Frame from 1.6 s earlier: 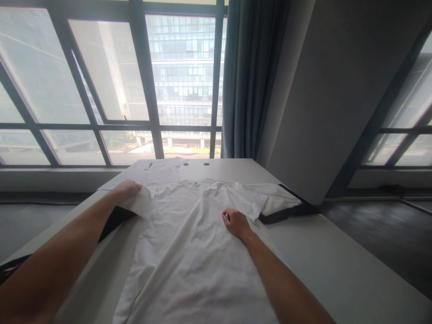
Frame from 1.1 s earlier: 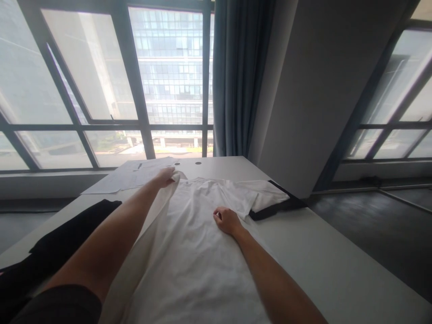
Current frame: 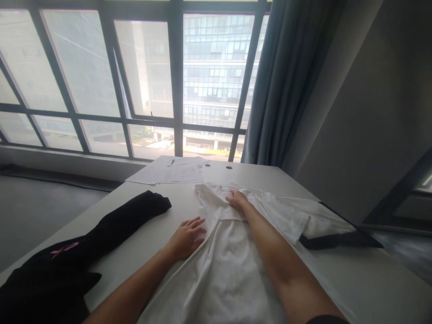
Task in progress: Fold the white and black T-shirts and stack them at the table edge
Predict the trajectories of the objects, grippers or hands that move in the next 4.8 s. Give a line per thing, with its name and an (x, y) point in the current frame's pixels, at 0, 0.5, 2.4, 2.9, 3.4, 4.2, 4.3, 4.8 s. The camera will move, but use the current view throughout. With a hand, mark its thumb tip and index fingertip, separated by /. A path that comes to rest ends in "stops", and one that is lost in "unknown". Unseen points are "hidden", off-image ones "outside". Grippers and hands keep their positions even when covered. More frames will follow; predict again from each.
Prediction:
white T-shirt: (226, 248) (226, 249) (241, 255) (244, 257) (244, 256) (221, 249) stops

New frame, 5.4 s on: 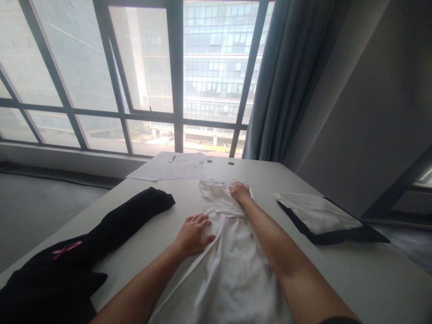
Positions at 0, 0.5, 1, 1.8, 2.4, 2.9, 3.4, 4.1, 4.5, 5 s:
white T-shirt: (227, 245) (225, 244) (226, 245) (227, 246) (225, 245) (225, 246) (228, 249) (226, 222) (226, 222) (227, 212)
left hand: (214, 236)/(213, 225) (214, 236)/(213, 225) (214, 236)/(213, 225) (213, 235)/(212, 226) (213, 234)/(213, 225) (212, 234)/(213, 225) (214, 234)/(213, 226) (210, 231)/(211, 224) (209, 227)/(209, 220) (199, 228)/(198, 215)
right hand: (230, 187)/(231, 185) (219, 184)/(217, 185) (214, 190)/(217, 189) (217, 201)/(220, 197) (204, 201)/(207, 190) (210, 205)/(208, 196) (214, 213)/(218, 203) (218, 189)/(222, 184) (217, 195)/(222, 190) (222, 198)/(224, 193)

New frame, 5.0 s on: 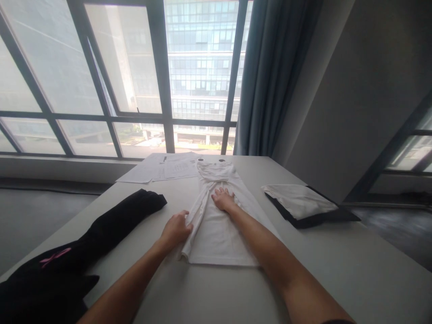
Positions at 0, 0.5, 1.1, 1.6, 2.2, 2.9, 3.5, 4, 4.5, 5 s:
white T-shirt: (218, 207) (225, 213) (232, 213) (231, 212) (230, 213) (230, 212) (230, 213) (230, 216) stops
left hand: (190, 225)/(189, 213) (190, 218)/(185, 213) (235, 253)/(232, 247) (203, 238)/(201, 234) (199, 234)/(196, 242) (202, 232)/(199, 237) (223, 268)/(218, 255) (219, 260)/(215, 268) (219, 265)/(216, 270) (227, 274)/(222, 275)
right hand: (212, 195)/(215, 190) (260, 228)/(260, 221) (266, 231)/(262, 224) (229, 233)/(230, 224) (227, 229)/(226, 221) (226, 239)/(221, 222) (251, 236)/(254, 229) (266, 231)/(262, 221) (245, 230)/(240, 223) (243, 231)/(245, 230)

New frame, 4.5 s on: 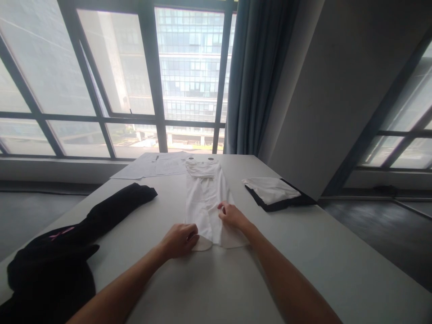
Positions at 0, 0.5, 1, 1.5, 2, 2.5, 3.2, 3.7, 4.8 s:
white T-shirt: (209, 202) (209, 202) (208, 202) (207, 201) (209, 202) (210, 201) (214, 220) (213, 217) (213, 212)
left hand: (198, 236)/(195, 240) (203, 242)/(200, 245) (206, 249)/(204, 244) (205, 248)/(204, 245) (175, 247)/(194, 238) (185, 224)/(191, 221) (187, 231)/(188, 228) (190, 191)/(188, 189) (192, 191)/(188, 191)
right hand: (222, 212)/(219, 208) (221, 213)/(223, 213) (217, 210)/(220, 208) (219, 194)/(217, 192) (243, 221)/(231, 218) (241, 218)/(238, 219) (250, 215)/(245, 215) (237, 195)/(234, 194) (234, 197)/(231, 196)

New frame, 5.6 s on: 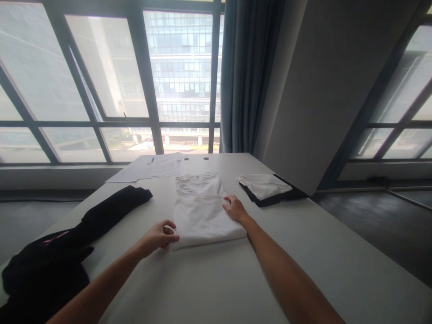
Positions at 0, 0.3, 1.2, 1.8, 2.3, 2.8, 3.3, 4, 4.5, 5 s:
white T-shirt: (205, 212) (203, 214) (204, 212) (203, 209) (201, 215) (198, 225) (203, 208) stops
left hand: (182, 238)/(174, 230) (172, 248)/(162, 243) (198, 220)/(196, 208) (198, 234)/(200, 217) (169, 250)/(180, 243) (156, 242)/(160, 242) (174, 183)/(176, 187) (180, 193)/(175, 192) (196, 216)/(192, 206) (212, 235)/(210, 214)
right hand: (224, 205)/(223, 199) (225, 206)/(223, 201) (215, 209)/(215, 200) (215, 226)/(213, 212) (236, 244)/(228, 233) (242, 228)/(242, 231) (224, 176)/(225, 176) (218, 189)/(219, 182) (211, 210)/(215, 201) (207, 209)/(209, 201)

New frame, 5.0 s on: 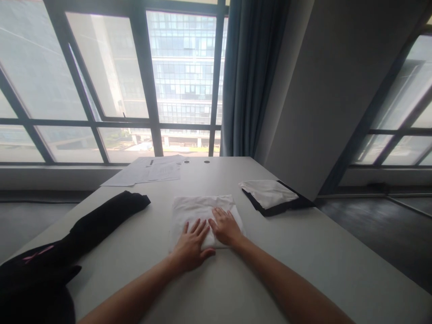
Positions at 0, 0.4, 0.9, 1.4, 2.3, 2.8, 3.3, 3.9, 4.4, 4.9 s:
white T-shirt: (206, 220) (207, 222) (207, 221) (206, 222) (211, 233) (269, 256) (290, 253) (322, 250) stops
black T-shirt with pink ribbon: (62, 248) (62, 248) (62, 248) (62, 248) (62, 248) (62, 248) (62, 248) (62, 248) (75, 252) (158, 244)
left hand: (215, 249)/(212, 224) (190, 251)/(190, 247) (177, 248)/(169, 251) (201, 211)/(198, 203) (187, 216)/(176, 209) (189, 228)/(182, 218) (191, 230)/(185, 221) (165, 224)/(162, 215) (152, 213)/(153, 214) (172, 251)/(181, 216)
right hand: (210, 218)/(211, 208) (226, 250)/(226, 235) (241, 238)/(246, 242) (206, 211)/(208, 201) (232, 220)/(238, 215) (299, 240)/(299, 245) unknown

